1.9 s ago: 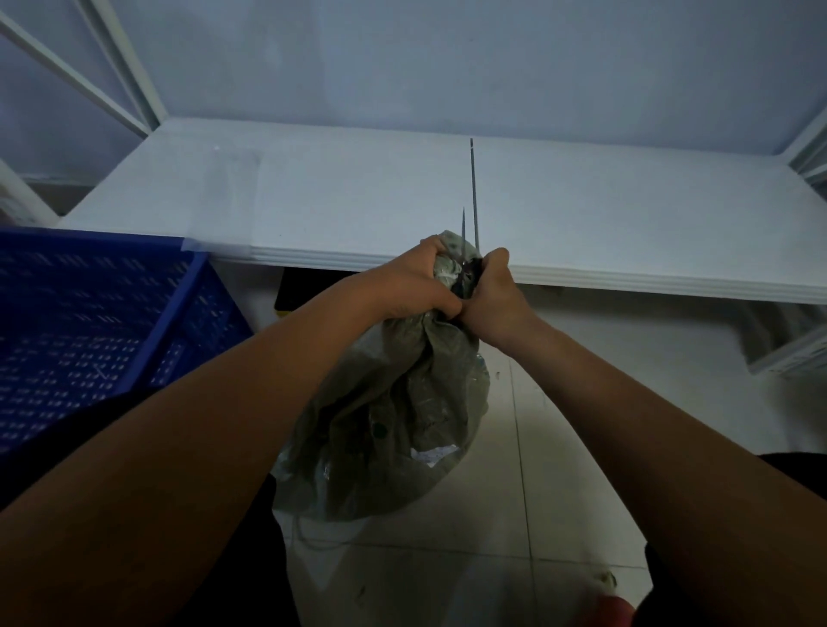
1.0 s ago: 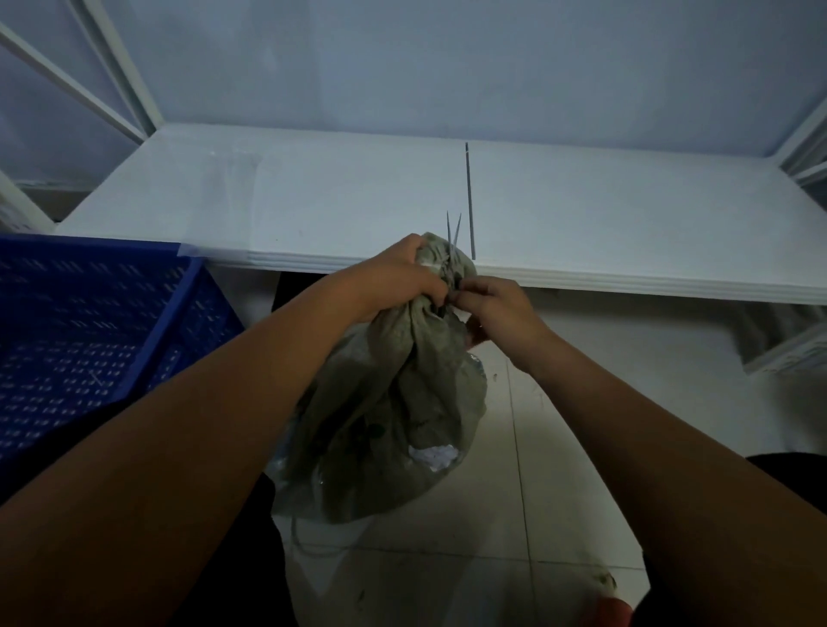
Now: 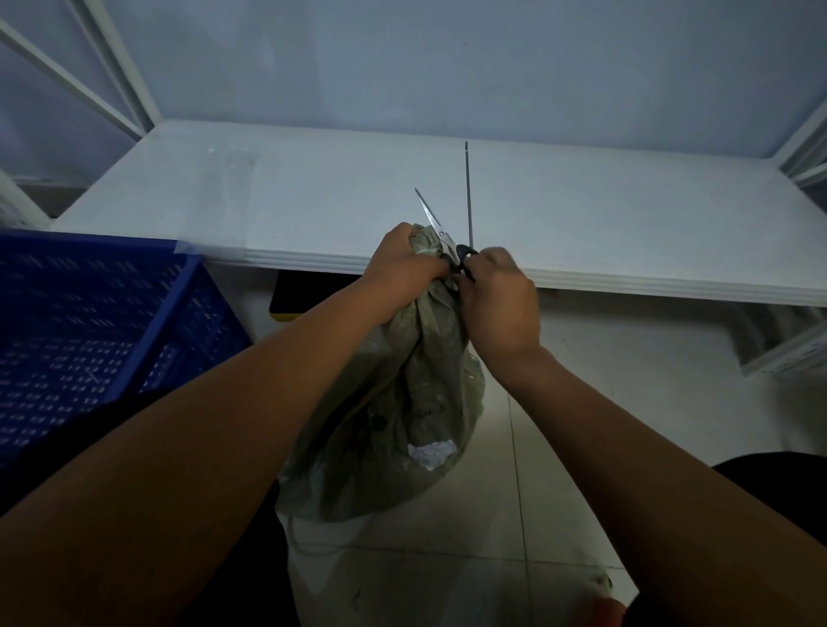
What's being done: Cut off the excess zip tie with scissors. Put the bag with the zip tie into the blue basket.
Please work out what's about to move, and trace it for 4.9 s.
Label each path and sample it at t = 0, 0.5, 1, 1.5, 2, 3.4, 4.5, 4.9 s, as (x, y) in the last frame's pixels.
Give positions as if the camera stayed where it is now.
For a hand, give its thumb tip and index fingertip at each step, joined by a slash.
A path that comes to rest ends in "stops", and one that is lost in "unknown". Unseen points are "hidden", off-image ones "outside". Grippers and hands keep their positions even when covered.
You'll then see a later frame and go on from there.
green woven sack: (392, 398) (436, 387) (535, 370) (544, 369) (521, 369) (395, 405) (389, 398) (366, 365)
black-handled scissors: (447, 243) (541, 241) (637, 247) (643, 244) hidden (643, 246) stops
left hand: (452, 268)/(434, 245) (535, 265)/(511, 239) (627, 256)/(612, 240) (635, 250)/(618, 236) (623, 213)/(595, 203) (397, 203)/(420, 169) (402, 317)/(402, 306) (368, 257)/(377, 254)
right hand: (466, 275)/(472, 274) (561, 263)/(560, 268) (648, 270)/(653, 265) (674, 246)/(666, 251) (628, 222)/(615, 227) (392, 205)/(409, 198) (427, 209)/(428, 229) (434, 208)/(414, 247)

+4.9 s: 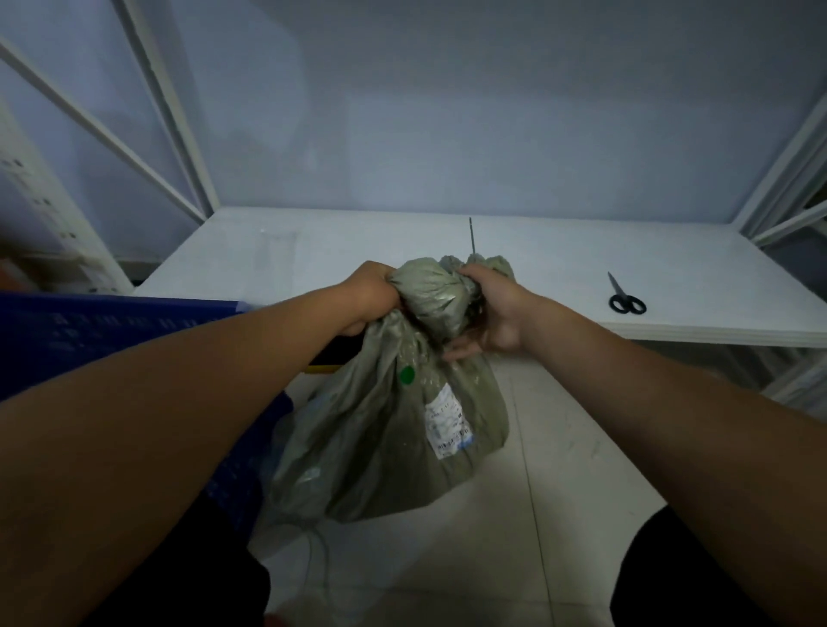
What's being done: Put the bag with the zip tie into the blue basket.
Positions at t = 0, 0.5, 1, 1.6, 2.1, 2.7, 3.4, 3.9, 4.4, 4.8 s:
green woven sack: (401, 394) (355, 377) (270, 301) (26, 254) outside outside (25, 433) (54, 438) (60, 452) (99, 443)
left hand: (401, 309)/(409, 306) (326, 238)/(347, 242) (160, 123)/(191, 129) outside outside outside outside outside (85, 373)/(86, 386) (84, 350)/outside
right hand: (451, 272)/(437, 300) (396, 239)/(366, 266) (258, 101)/(236, 139) (4, 18)/outside outside outside (3, 395)/(25, 425) (95, 408)/(87, 398) (12, 428)/(26, 421) (84, 449)/(108, 422)

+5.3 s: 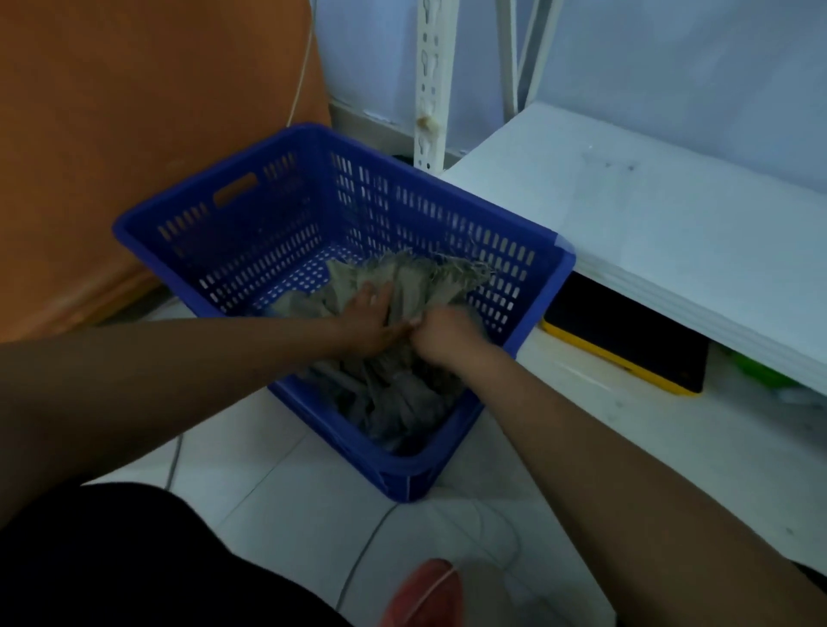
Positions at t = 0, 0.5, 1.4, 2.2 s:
left hand: (415, 321)/(386, 278) (402, 355)/(412, 279) (359, 338)/(334, 271) (392, 297)/(389, 257)
right hand: (410, 327)/(413, 337) (404, 292)/(398, 268) (373, 363)/(400, 295) (408, 301)/(421, 268)

